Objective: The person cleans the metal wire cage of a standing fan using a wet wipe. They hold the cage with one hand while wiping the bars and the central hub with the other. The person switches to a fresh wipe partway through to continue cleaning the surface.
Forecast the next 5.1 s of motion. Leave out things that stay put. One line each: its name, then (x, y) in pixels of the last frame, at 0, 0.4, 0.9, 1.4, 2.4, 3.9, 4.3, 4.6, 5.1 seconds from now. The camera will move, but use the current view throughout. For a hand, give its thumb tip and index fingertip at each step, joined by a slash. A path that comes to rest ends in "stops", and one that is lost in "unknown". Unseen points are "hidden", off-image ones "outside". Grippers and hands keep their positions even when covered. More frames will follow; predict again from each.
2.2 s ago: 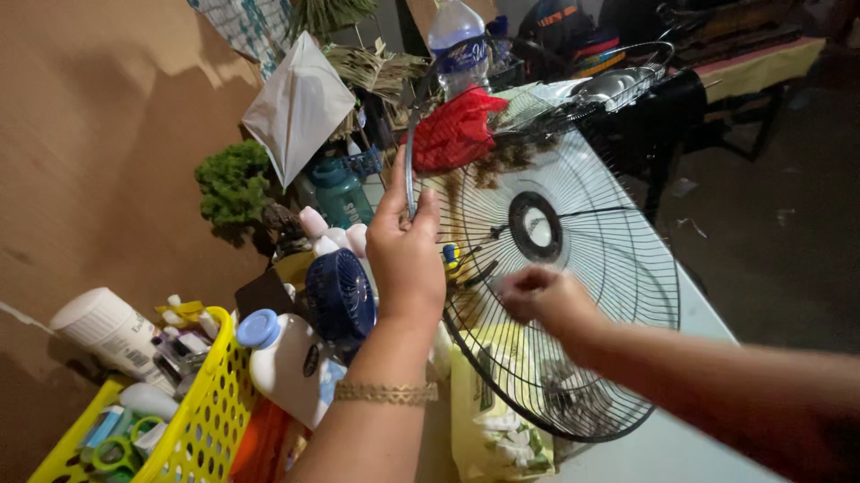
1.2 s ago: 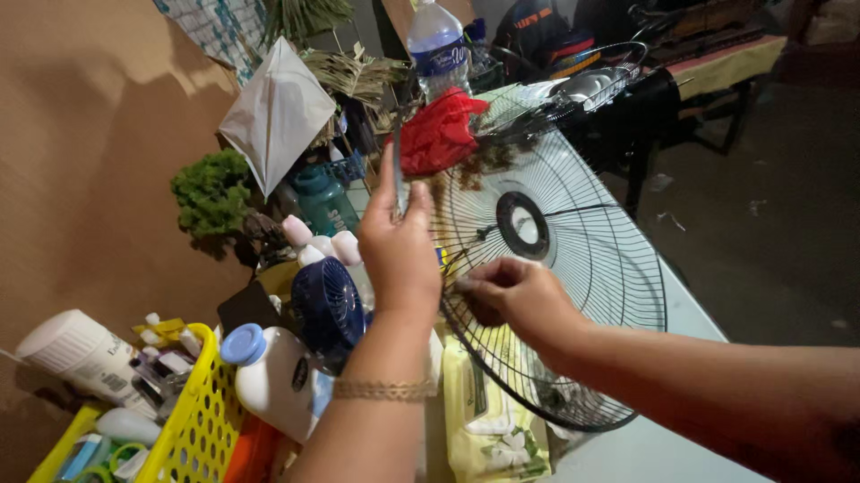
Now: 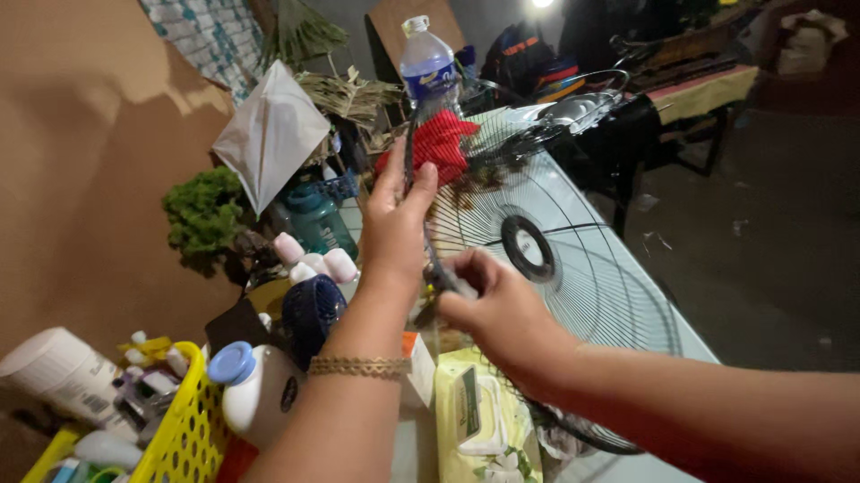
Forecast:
black wire fan cage: (535, 262) (545, 273) (563, 298) (572, 295) (549, 284) (525, 274) (528, 275) (525, 276) (537, 286)
dirty crumpled wet wipe: (451, 282) (438, 222) (425, 248) (494, 229) (480, 289) (437, 291) (437, 282) (452, 241) (476, 229)
left hand: (428, 166)/(414, 135) (410, 243)/(434, 234) (440, 248)/(403, 239) (442, 264)/(386, 260) (428, 253)/(396, 231) (402, 237)/(388, 226) (397, 225)/(392, 210) (408, 227)/(394, 210) (417, 243)/(399, 213)
right hand: (439, 302)/(437, 280) (431, 228)/(435, 213) (425, 206)/(414, 211) (474, 200)/(473, 210) (486, 295)/(484, 289) (421, 277)/(419, 279) (438, 247)/(418, 246) (442, 220)/(439, 214) (465, 202)/(459, 214)

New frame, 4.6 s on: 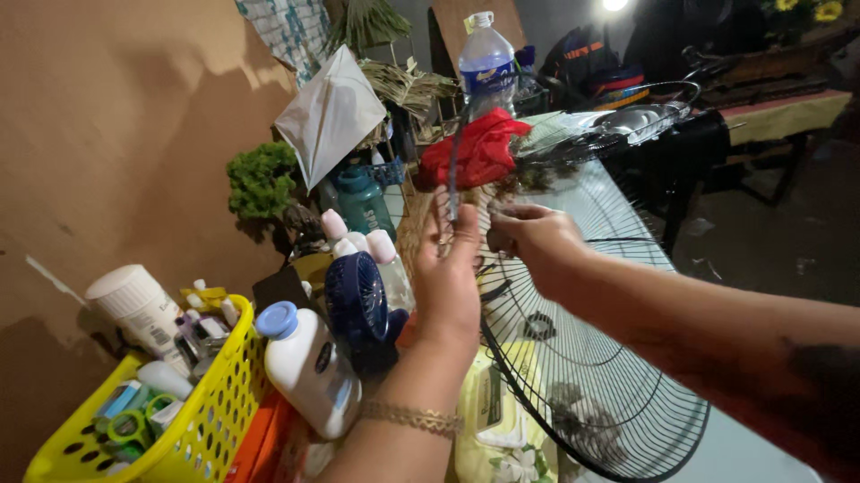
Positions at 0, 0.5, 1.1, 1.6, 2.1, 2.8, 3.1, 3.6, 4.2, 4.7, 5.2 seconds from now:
black wire fan cage: (568, 271) (580, 281) (575, 283) (581, 289) (578, 288) (577, 281) (573, 280) (566, 279) stops
dirty crumpled wet wipe: (500, 231) (525, 223) (517, 251) (487, 293) (514, 298) (542, 300) (529, 314) (534, 312) (556, 281) (554, 272) (556, 270)
left hand: (465, 207)/(452, 192) (473, 223)/(458, 195) (465, 217)/(449, 191) (462, 224)/(467, 209) (454, 217)/(463, 213) (466, 213)/(449, 183) (462, 215)/(445, 187) (467, 229)/(439, 183) (469, 239)/(444, 176) (466, 241)/(440, 179) (462, 246)/(437, 186)
right hand: (494, 209)/(491, 204) (519, 195)/(510, 206) (506, 257)/(508, 247) (479, 265)/(470, 277) (509, 306)/(508, 300) (537, 297)/(532, 293) (539, 319)/(525, 309) (534, 318)/(533, 311) (556, 284)/(553, 267) (556, 277)/(554, 268) (560, 274)/(556, 266)

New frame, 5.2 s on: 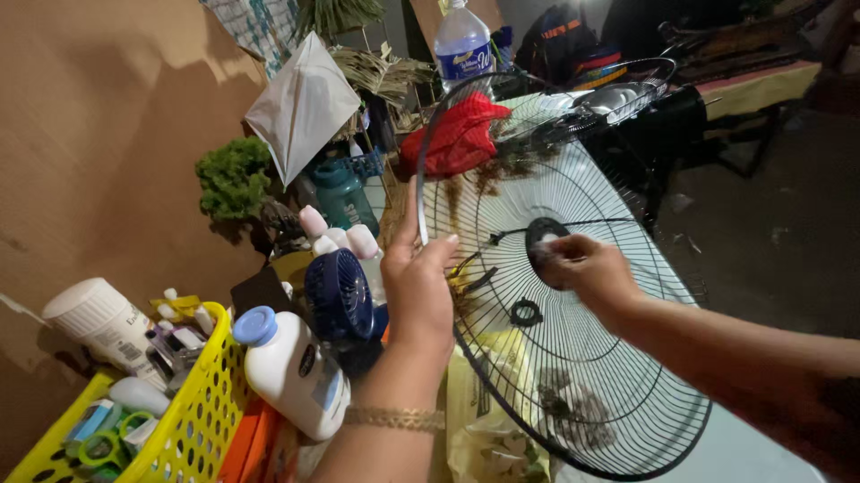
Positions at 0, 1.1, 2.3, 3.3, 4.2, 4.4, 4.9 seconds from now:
dirty crumpled wet wipe: (544, 255) (523, 274) (611, 273) (610, 283) (543, 345) (547, 272) (551, 281)
left hand: (449, 237)/(418, 175) (467, 229)/(433, 163) (448, 242)/(420, 173) (442, 247)/(414, 182) (431, 245)/(402, 184) (436, 242)/(412, 179) (444, 243)/(419, 171)
right hand: (549, 259)/(544, 251) (521, 275)/(517, 274) (607, 262)/(604, 260) (608, 288)/(604, 281) (544, 347)/(539, 341) (551, 281)/(543, 272) (555, 281)/(553, 280)

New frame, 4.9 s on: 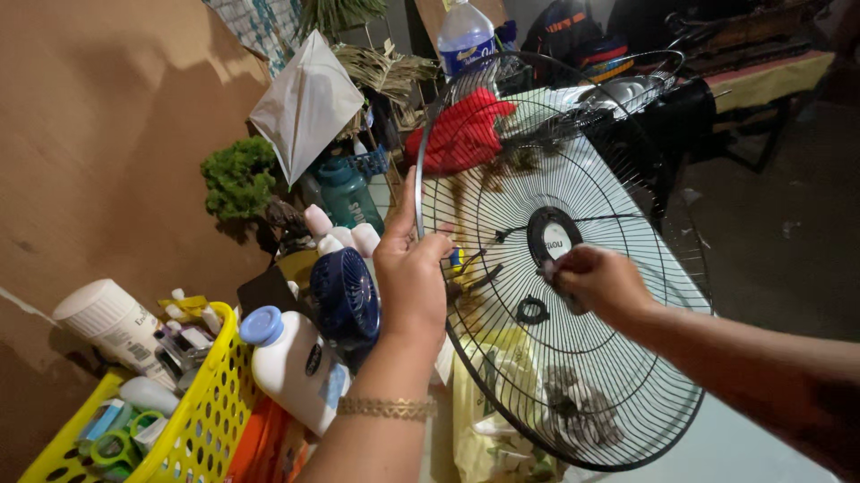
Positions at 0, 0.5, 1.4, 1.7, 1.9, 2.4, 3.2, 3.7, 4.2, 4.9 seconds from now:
black wire fan cage: (560, 258) (559, 255) (554, 251) (552, 248) (551, 244) (546, 238) (552, 244) (560, 243) stops
dirty crumpled wet wipe: (554, 275) (531, 251) (513, 311) (506, 312) (493, 311) (523, 312) (507, 290) (498, 296) (506, 283) (477, 285)
left hand: (443, 238)/(418, 166) (444, 236)/(418, 166) (440, 235)/(415, 166) (444, 222)/(418, 157) (442, 221)/(421, 152) (443, 224)/(414, 155) (446, 218)/(413, 148) (451, 217)/(426, 146) (453, 214)/(425, 147) (453, 192)/(428, 128)
right hand: (558, 274)/(556, 274) (538, 257)/(536, 249) (515, 318)/(510, 312) (512, 321)/(510, 320) (498, 313)/(501, 314) (526, 317)/(523, 314) (504, 296)/(511, 307) (495, 288)/(494, 286) (497, 268)/(501, 267) (489, 278)/(473, 283)

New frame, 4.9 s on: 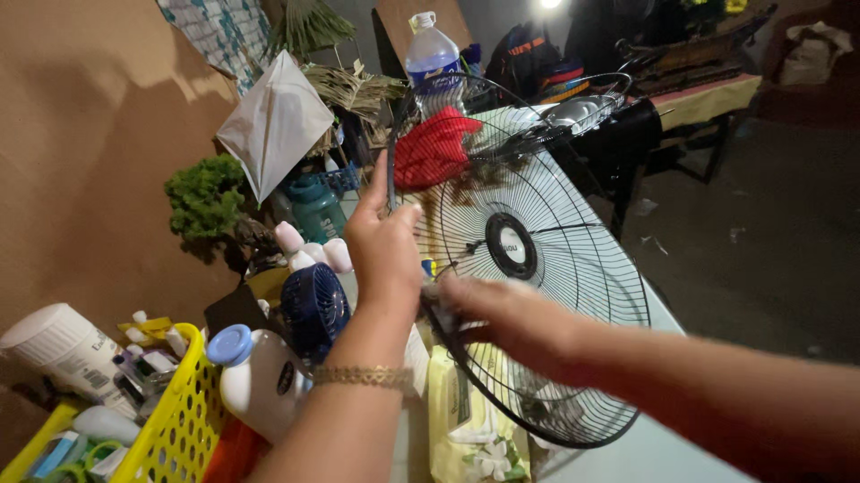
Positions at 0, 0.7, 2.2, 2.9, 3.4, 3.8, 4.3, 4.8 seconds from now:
black wire fan cage: (517, 258) (535, 261) (577, 285) (527, 281) (491, 274) (483, 268) (507, 263) (519, 255)
dirty crumpled wet wipe: (441, 298) (453, 216) (482, 316) (425, 339) (402, 303) (475, 295) (499, 273) (490, 279)
left hand: (414, 208)/(388, 147) (410, 214)/(408, 224) (457, 269)/(431, 244) (391, 265)/(389, 247) (374, 250)/(371, 233) (369, 241)/(366, 224) (377, 240)/(391, 234) (391, 230)/(385, 212)
right hand: (451, 290)/(437, 297) (439, 228)/(454, 213) (487, 318)/(482, 312) (417, 335)/(416, 337) (400, 314)/(398, 311) (478, 307)/(476, 297) (499, 278)/(496, 266) (490, 274)/(483, 266)

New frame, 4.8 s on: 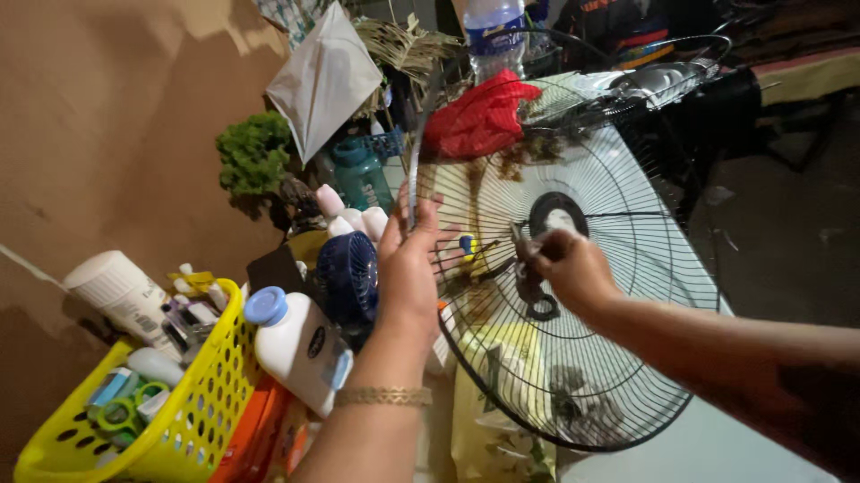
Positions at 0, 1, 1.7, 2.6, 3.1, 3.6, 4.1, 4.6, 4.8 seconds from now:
dirty crumpled wet wipe: (528, 262) (550, 270) (535, 279) (546, 269) (561, 276) (552, 251) (532, 254) (535, 281) (528, 318)
left hand: (428, 203)/(425, 183) (424, 195)/(422, 177) (437, 198)/(428, 178) (445, 188)/(433, 170) (446, 189)/(433, 168) (443, 193)/(431, 170) (442, 196)/(425, 174) stops
right hand: (529, 256)/(522, 247) (570, 266)/(557, 256) (543, 289)/(539, 288) (553, 278)/(548, 261) (561, 284)/(559, 278) (560, 263)/(563, 243) (534, 269)/(532, 253) (541, 283)/(536, 271) (531, 328)/(525, 321)

